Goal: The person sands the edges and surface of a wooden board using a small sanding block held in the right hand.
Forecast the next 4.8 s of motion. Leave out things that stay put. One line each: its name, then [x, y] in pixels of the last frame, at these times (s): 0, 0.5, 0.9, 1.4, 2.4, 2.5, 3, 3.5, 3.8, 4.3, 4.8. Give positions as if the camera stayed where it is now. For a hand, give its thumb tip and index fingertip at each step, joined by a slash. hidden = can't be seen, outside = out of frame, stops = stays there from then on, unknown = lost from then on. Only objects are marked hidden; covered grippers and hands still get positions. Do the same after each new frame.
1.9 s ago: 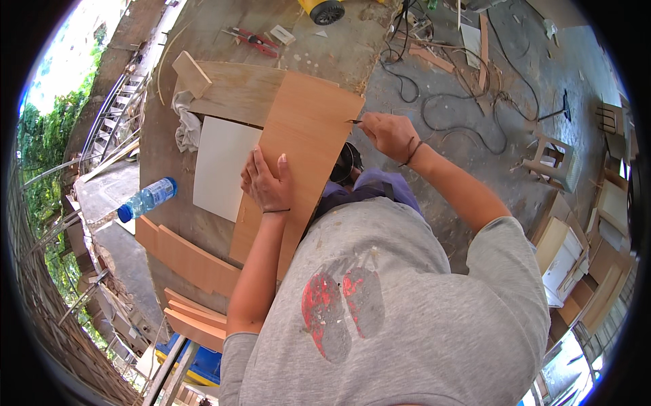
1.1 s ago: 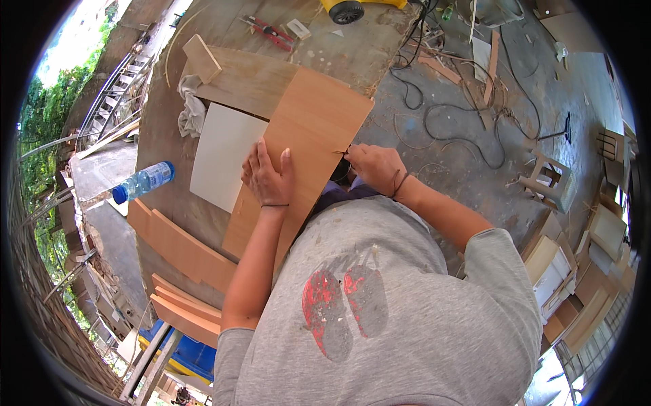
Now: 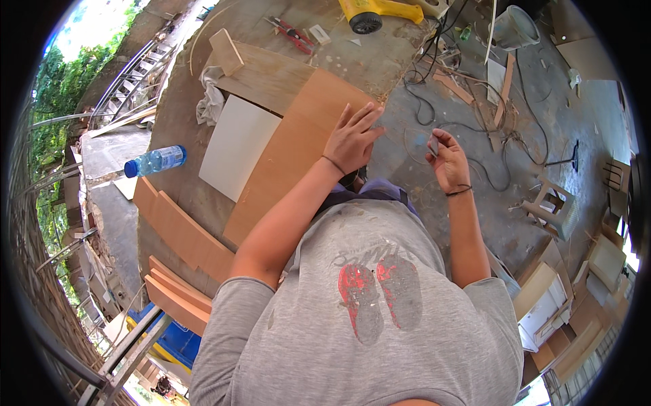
long light-brown wooden board: [298, 149] [304, 152] [303, 160] [310, 158] [307, 158] [311, 159] [308, 167] [305, 168] [311, 166] [304, 170] [299, 174]
small flat dark blade-like tool: [433, 147] [389, 110] [321, 180] [395, 84] [382, 137] [406, 113] [352, 146] [345, 187] [408, 74] [283, 251] [321, 194]
left hand: [367, 139]/[377, 129] [255, 203]/[238, 194] [260, 200]/[241, 191] [273, 187]/[254, 173] [290, 172]/[277, 150] [294, 173]/[281, 149] [297, 174]/[283, 150] [297, 171]/[281, 148] [296, 171]/[282, 149] [297, 169]/[282, 147] [301, 168]/[285, 144]
right hand: [435, 141]/[434, 130] [393, 120]/[391, 109] [337, 186]/[319, 177] [403, 96]/[395, 82] [381, 151]/[380, 139] [404, 120]/[404, 107] [356, 158]/[345, 147] [348, 200]/[343, 192] [409, 91]/[405, 74] [301, 257]/[289, 249] [327, 212]/[317, 200]

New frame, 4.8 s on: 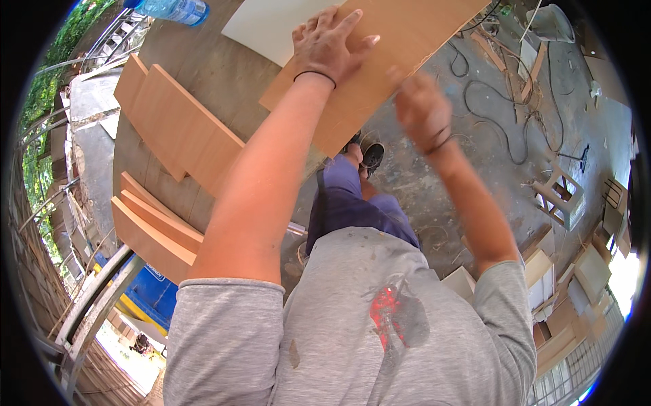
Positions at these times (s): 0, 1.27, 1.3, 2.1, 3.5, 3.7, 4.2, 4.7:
small flat dark blade-like tool: [395, 77] [321, 165] [328, 145] [358, 129] [406, 59] [477, 5] outside [468, 1]
left hand: [373, 40]/[356, 12] [369, 37]/[351, 11] [369, 37]/[351, 11] [366, 38]/[349, 11] [360, 44]/[347, 17] [363, 45]/[350, 17] unknown
right hand: [397, 102]/[388, 83] [335, 182]/[319, 170] [343, 168]/[328, 154] [369, 140]/[356, 124] [425, 69]/[409, 55] [479, 23]/[471, 9] [484, 15]/[471, 1] [482, 16]/[467, 2]

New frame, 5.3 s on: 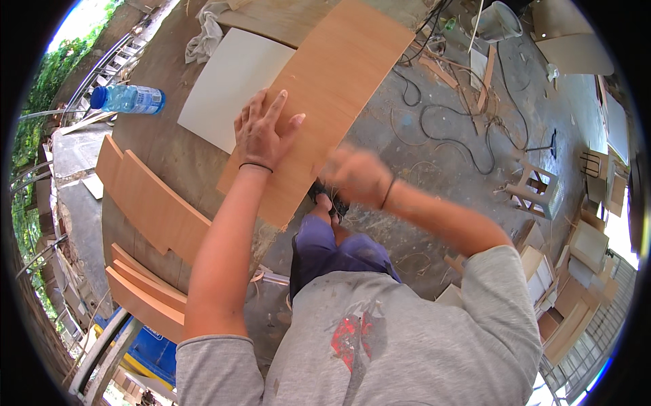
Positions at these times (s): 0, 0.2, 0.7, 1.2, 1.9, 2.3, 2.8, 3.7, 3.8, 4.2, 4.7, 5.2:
long light-brown wooden board: [313, 104] [313, 103] [312, 104] [309, 102] [314, 102] [308, 106] [314, 103] [312, 114] [320, 121] [262, 116] [259, 124] [258, 129]
small flat dark blade-like tool: [325, 162] [356, 110] [397, 51] [321, 169] [399, 50] [367, 85] [301, 181] [315, 226] [316, 223] [340, 179] [394, 206] [377, 209]
left hand: [298, 118]/[284, 92] [298, 118]/[283, 93] [295, 120]/[279, 95] [300, 115]/[284, 90] [305, 111]/[288, 87] [300, 117]/[284, 91] [305, 114]/[288, 89] [292, 130]/[285, 110] [287, 145]/[280, 125] [292, 185]/[272, 166] [343, 176]/[347, 147] [335, 129]/[329, 122]
right hand: [344, 166]/[324, 157] [368, 127]/[355, 117] [400, 63]/[391, 51] [323, 187]/[314, 177] [406, 65]/[393, 49] [388, 91]/[367, 85] [314, 194]/[300, 182] [318, 238]/[312, 218] [313, 236]/[311, 216] [338, 190]/[340, 170] [397, 202]/[399, 190] [372, 221]/[375, 217]

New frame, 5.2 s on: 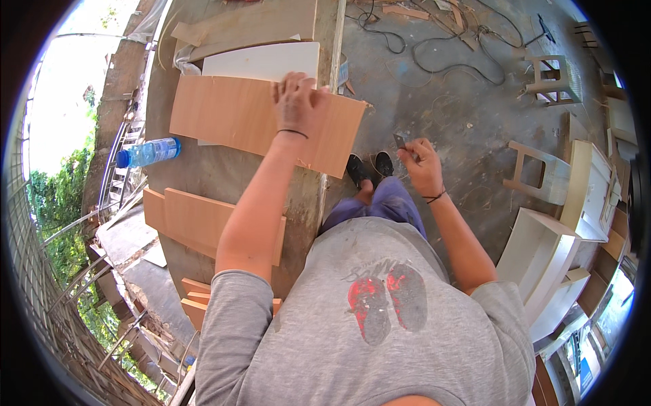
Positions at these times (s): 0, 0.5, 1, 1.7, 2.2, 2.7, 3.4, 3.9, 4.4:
small flat dark blade-like tool: [401, 142] [360, 132] [362, 113] [350, 158] [352, 149] [370, 98] [365, 101] [365, 130] [385, 94]
left hand: [326, 90]/[318, 87] [313, 90]/[301, 91] [311, 90]/[300, 90] [319, 94]/[299, 90] [321, 94]/[301, 89] stops
right hand: [401, 154]/[402, 150] [366, 138]/[365, 135] [373, 125]/[365, 120] [362, 153]/[359, 149] [361, 154]/[359, 150] [376, 113]/[375, 111] [373, 111]/[374, 110] [370, 133]/[371, 131] [389, 101]/[388, 91]

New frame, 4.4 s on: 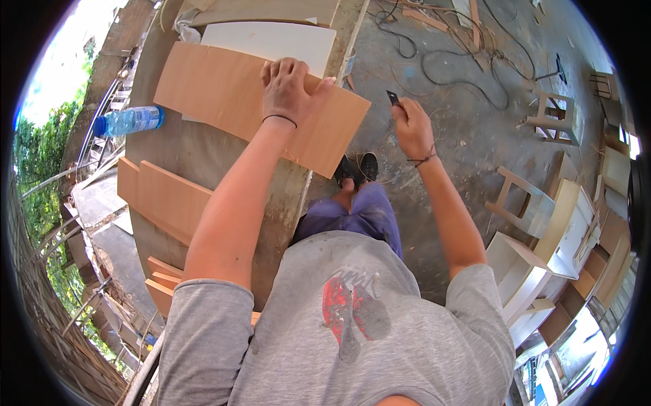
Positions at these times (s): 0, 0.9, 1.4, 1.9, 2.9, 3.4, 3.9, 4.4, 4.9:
small flat dark blade-like tool: [393, 98] [373, 103] [374, 104] [375, 97] [371, 105] [366, 111] [335, 156] [316, 199] [333, 163]
left hand: [329, 83]/[306, 73] [334, 79]/[309, 68] [335, 78]/[309, 69] [337, 79]/[310, 67] [338, 76]/[311, 65] stops
right hand: [396, 107]/[397, 96] [381, 120]/[373, 106] [379, 129]/[368, 114] [380, 120]/[369, 107] [377, 133]/[362, 115] [369, 137]/[354, 121] [352, 172]/[336, 157] [339, 206]/[320, 189] [344, 189]/[325, 169]

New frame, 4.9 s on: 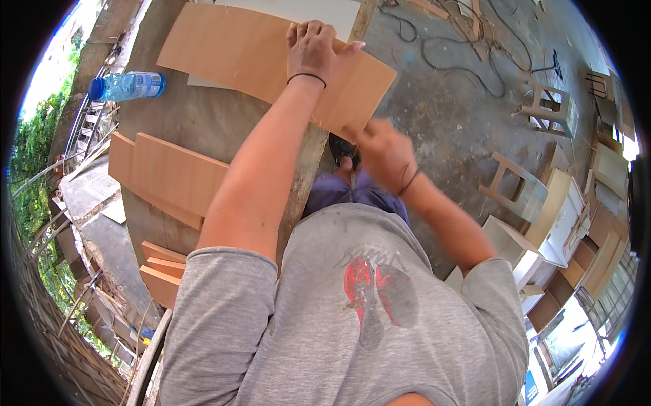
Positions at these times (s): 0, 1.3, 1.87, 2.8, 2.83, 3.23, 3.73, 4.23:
long light-brown wooden board: [274, 61] [274, 61] [276, 62] [284, 53] [285, 53] [312, 66] [315, 57] [319, 52]
small flat dark blade-like tool: [350, 132] [376, 113] [339, 170] [411, 140] [415, 137] [443, 110] [419, 44] [383, 28]
left hand: [358, 46]/[330, 34] [360, 47]/[331, 35] [356, 45]/[328, 34] [386, 48]/[369, 31] [387, 42]/[369, 26] outside outside outside
right hand: [360, 159]/[342, 138] [375, 129]/[369, 118] [350, 178]/[338, 170] [412, 151]/[413, 138] [415, 149]/[416, 136] [441, 116]/[441, 103] [420, 55]/[420, 50] [395, 32]/[391, 27]

